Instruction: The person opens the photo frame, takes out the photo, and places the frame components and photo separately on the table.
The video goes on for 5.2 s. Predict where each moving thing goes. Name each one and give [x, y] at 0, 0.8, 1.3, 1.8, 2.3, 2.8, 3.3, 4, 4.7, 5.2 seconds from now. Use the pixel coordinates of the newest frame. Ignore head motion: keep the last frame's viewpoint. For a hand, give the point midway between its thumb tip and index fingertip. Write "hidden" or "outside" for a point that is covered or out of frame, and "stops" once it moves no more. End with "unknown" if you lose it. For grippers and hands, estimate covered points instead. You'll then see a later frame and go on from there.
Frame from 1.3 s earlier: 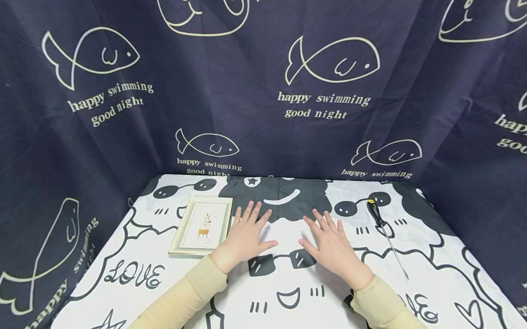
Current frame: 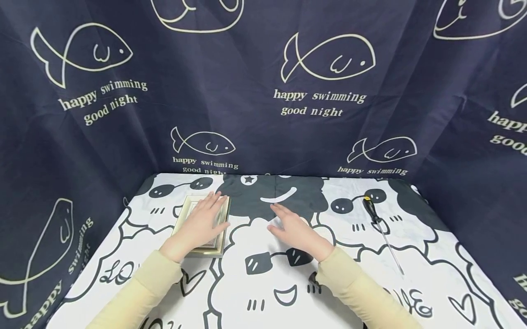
white photo frame: [201, 226] [201, 226] [201, 226] [200, 224] [200, 224] [200, 224] [201, 222] [205, 216] [213, 214] [216, 214]
left hand: [231, 210] [191, 212] [190, 214] [185, 217] [184, 217] [183, 215] [184, 213] [189, 207] [195, 206] [199, 208]
right hand: [275, 217] [245, 221] [234, 224] [230, 226] [231, 225] [231, 225] [230, 224] [236, 216] [242, 213] [241, 212]

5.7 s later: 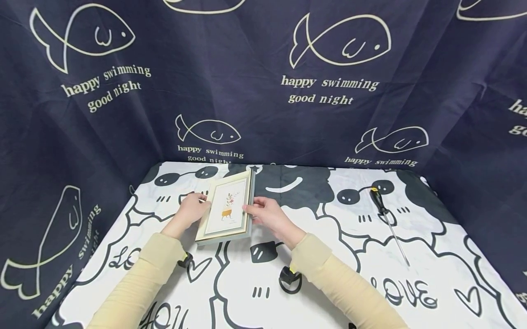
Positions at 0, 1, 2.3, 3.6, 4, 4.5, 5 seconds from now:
white photo frame: [226, 206] [241, 206] [259, 206] [280, 203] [283, 204] [285, 207] [284, 210]
left hand: [211, 202] [226, 205] [250, 208] [267, 195] [281, 170] [295, 166] [296, 169]
right hand: [249, 205] [262, 203] [275, 195] [293, 191] [295, 190] [295, 193] [297, 194]

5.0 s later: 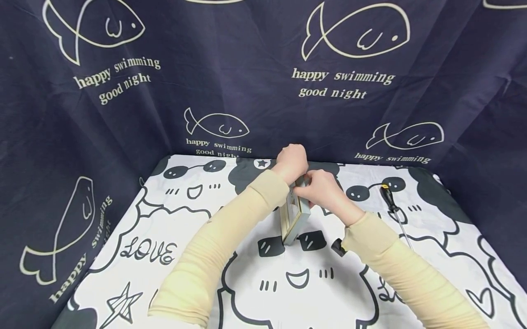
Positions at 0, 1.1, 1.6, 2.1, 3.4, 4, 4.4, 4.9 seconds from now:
left hand: [306, 165] [305, 158] [305, 156] [306, 157] [294, 163] [288, 163] [283, 165] [278, 168]
right hand: [307, 191] [313, 178] [307, 195] [297, 209] [304, 213] [310, 214] [313, 211] [316, 210]

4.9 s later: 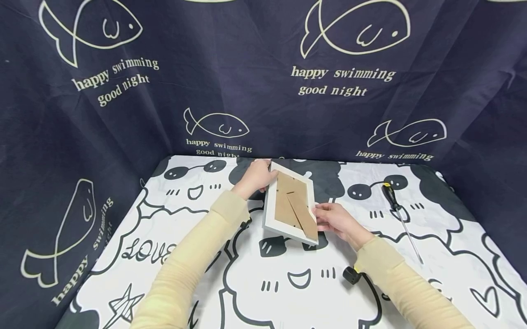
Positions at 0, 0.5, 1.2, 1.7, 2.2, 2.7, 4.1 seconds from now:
white photo frame: [291, 203] [290, 208] [289, 210] [289, 212] stops
left hand: [278, 167] [274, 173] [273, 182] [274, 187] [274, 188] [271, 192] [263, 220]
right hand: [317, 210] [319, 210] [319, 213] [320, 213] [320, 214] [319, 215] [318, 192]

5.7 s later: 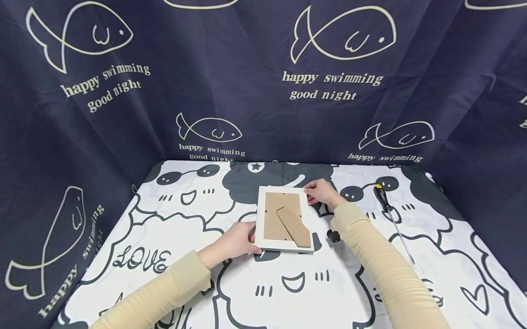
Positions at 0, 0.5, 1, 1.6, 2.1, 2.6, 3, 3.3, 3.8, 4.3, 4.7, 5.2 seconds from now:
left hand: [267, 241] [265, 240] [260, 235] [255, 228] [254, 226] [255, 224] [256, 222] [255, 219] [253, 215] stops
right hand: [308, 191] [310, 191] [313, 193] [318, 196] [321, 201] [326, 205] [328, 208] [328, 210] [329, 213] [331, 215] [331, 216] [339, 207]

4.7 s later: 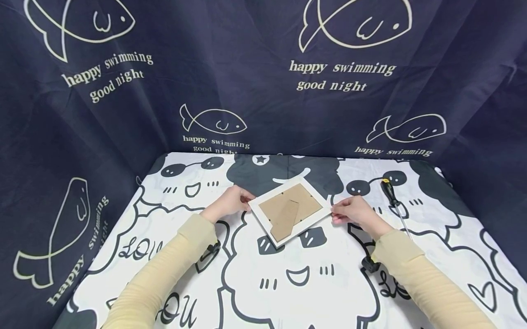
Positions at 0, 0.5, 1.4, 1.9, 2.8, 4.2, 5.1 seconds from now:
black and yellow screwdriver: hidden hidden [391, 199] [385, 190] [404, 199] [395, 169] [365, 180]
right hand: [337, 211] [346, 203] [392, 178] [393, 186] [399, 172] [423, 132] [408, 159]

